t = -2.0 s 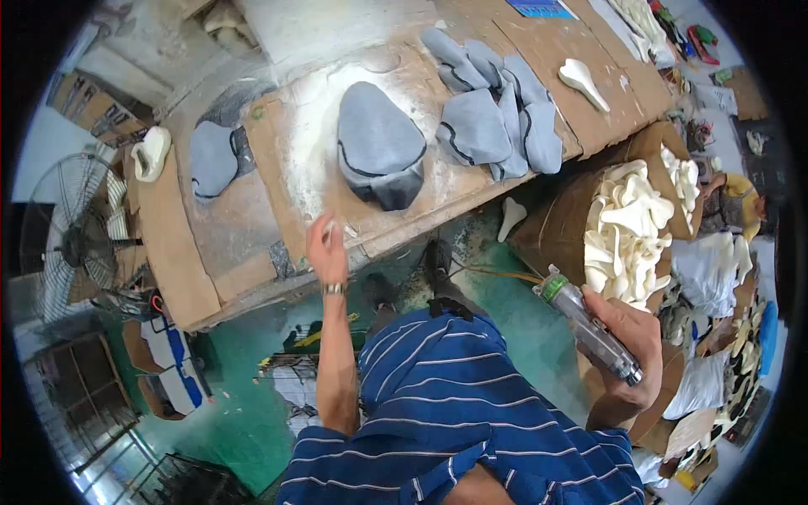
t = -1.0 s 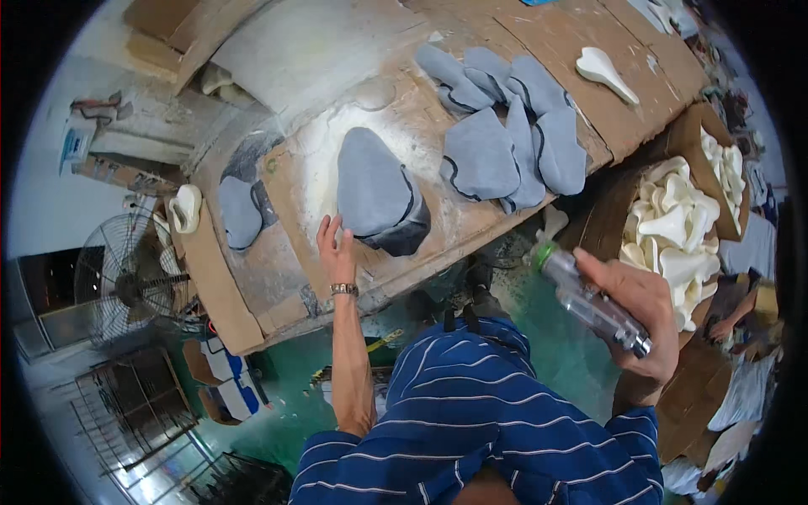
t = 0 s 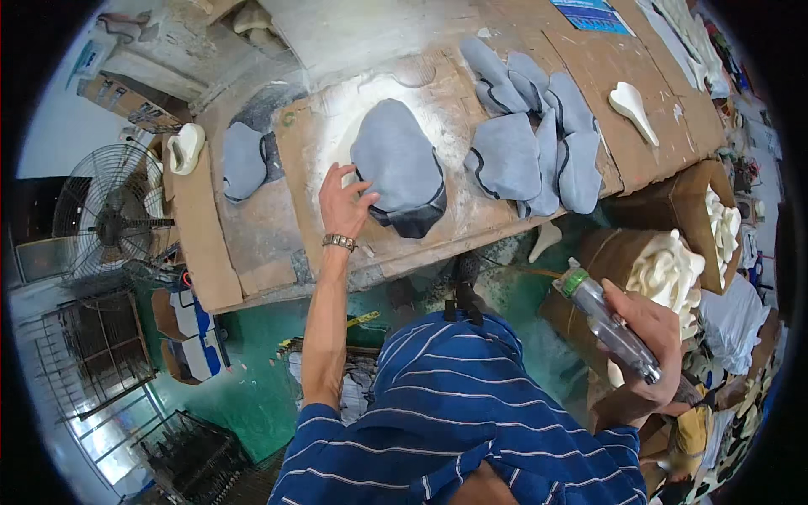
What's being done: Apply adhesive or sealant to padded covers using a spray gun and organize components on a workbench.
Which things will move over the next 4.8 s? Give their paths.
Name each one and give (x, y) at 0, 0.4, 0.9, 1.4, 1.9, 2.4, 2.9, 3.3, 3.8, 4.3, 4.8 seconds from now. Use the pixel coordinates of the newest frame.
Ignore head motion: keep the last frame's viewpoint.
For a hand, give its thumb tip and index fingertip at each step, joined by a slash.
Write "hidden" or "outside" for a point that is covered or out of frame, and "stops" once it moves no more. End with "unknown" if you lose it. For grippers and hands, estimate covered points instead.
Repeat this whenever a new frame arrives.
metal spray gun: (607, 323) (582, 309) (446, 350) (327, 347) (396, 361) (365, 377) (296, 430) (413, 448) (553, 399) (608, 296) (576, 352)
gray saddle cover: (394, 157) (396, 171) (372, 182) (190, 170) (209, 193) stops
left hand: (374, 197)/(366, 188) (387, 226)/(380, 214) (355, 241)/(349, 226) (173, 187)/(164, 183) (203, 221)/(202, 221) (251, 268)/(241, 264) (286, 245)/(280, 233) (361, 200)/(356, 182) (353, 197)/(350, 177) (356, 203)/(355, 181) (339, 220)/(323, 195)
right hand: (607, 356)/(606, 285) (580, 336)/(579, 267) (447, 388)/(447, 306) (334, 377)/(318, 310) (391, 391)/(388, 327) (379, 399)/(356, 326) (313, 441)/(285, 388) (403, 467)/(429, 413) (545, 418)/(558, 359) (608, 339)/(608, 258) (571, 388)/(576, 301)

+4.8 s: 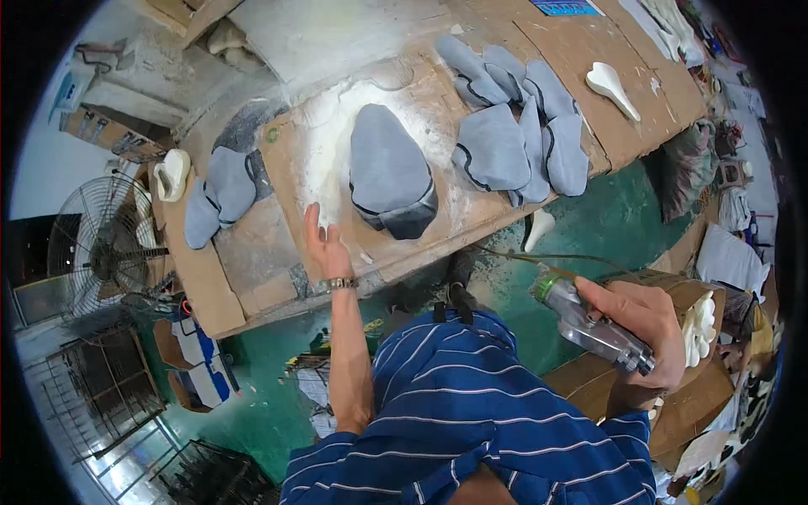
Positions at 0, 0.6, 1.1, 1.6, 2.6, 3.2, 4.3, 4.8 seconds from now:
metal spray gun: (593, 326) (594, 326) (610, 313) (535, 329) (332, 358) (199, 270) (130, 431) hidden
gray saddle cover: (386, 159) (386, 159) (385, 157) (267, 134) (180, 233) stops
left hand: (334, 228)/(315, 205) (334, 225)/(323, 208) (368, 196)/(361, 189) (232, 143)/(224, 140) (194, 269)/(177, 274) (328, 425)/(323, 425) outside unknown
right hand: (594, 361)/(587, 275) (576, 370)/(577, 278) (605, 357)/(607, 277) (528, 354)/(535, 287) (349, 377)/(337, 328) (314, 192)/(303, 169) (233, 354)/(230, 345) (193, 348)/(192, 340)

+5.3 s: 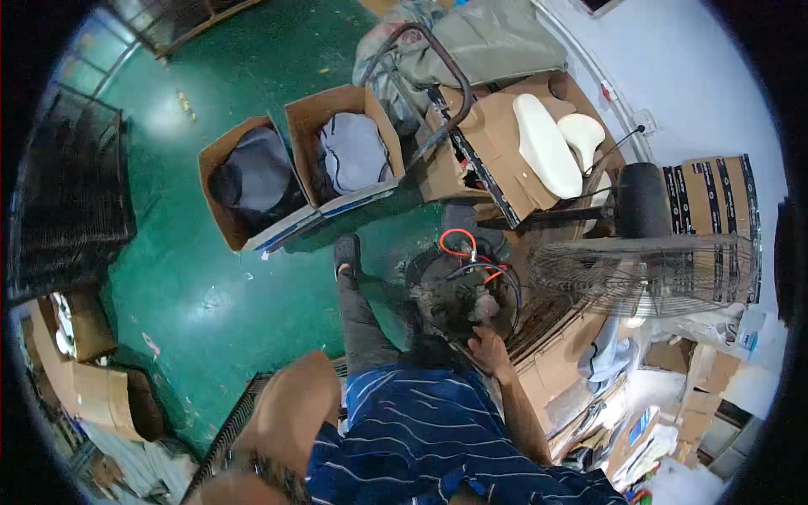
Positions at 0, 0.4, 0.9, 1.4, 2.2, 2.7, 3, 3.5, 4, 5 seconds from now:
stack of gray saddle covers: (353, 154) (353, 154) (357, 154) (357, 158) (349, 146) (417, 271) (467, 361) (534, 446) (537, 483) (631, 485)
right hand: (472, 340)/(477, 328) (434, 339)/(440, 336) (411, 348)/(417, 347) (407, 330)/(409, 330) (398, 310)/(403, 310) (439, 303)/(418, 298) (476, 371)/(460, 361) (518, 465)/(517, 448) (510, 493)/(526, 476) (626, 498)/(628, 491)

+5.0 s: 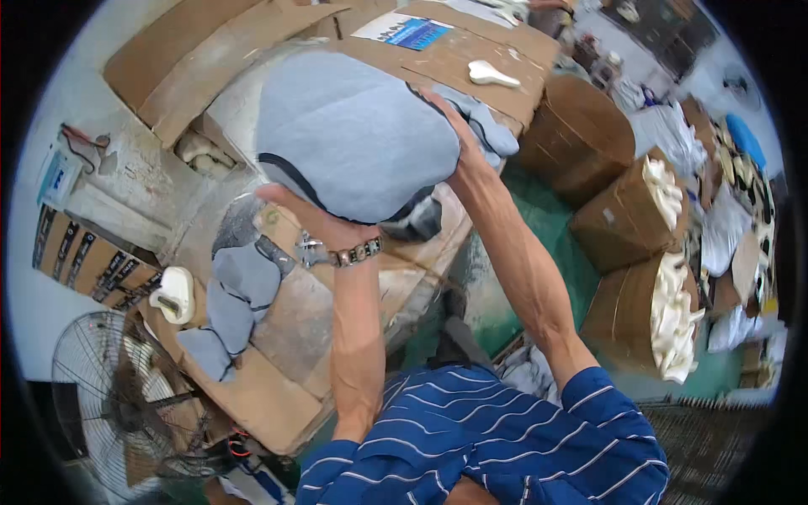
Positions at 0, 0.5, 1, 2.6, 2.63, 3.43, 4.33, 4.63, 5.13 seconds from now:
metal spray gun: (313, 251) (313, 251) (313, 251) (302, 237) (305, 237) (593, 175) (617, 191) (606, 171) (597, 188)
stack of gray saddle covers: (353, 139) (403, 207) (394, 197) (399, 180) stops
left hand: (261, 201)/(295, 146) (371, 248)/(380, 243) (377, 229)/(366, 240) (337, 242)/(357, 231) (355, 238)/(375, 229) (442, 202)/(415, 167) (436, 226)/(390, 192) (427, 312)/(392, 306) (423, 376)/(407, 380)
right hand: (428, 95)/(406, 101) (437, 177)/(432, 194) (424, 183)/(429, 193) (476, 237)/(471, 229) (478, 234)/(472, 226) (600, 184)/(589, 153) (634, 204)/(608, 167) (620, 183)/(592, 149) (618, 209)/(577, 162)

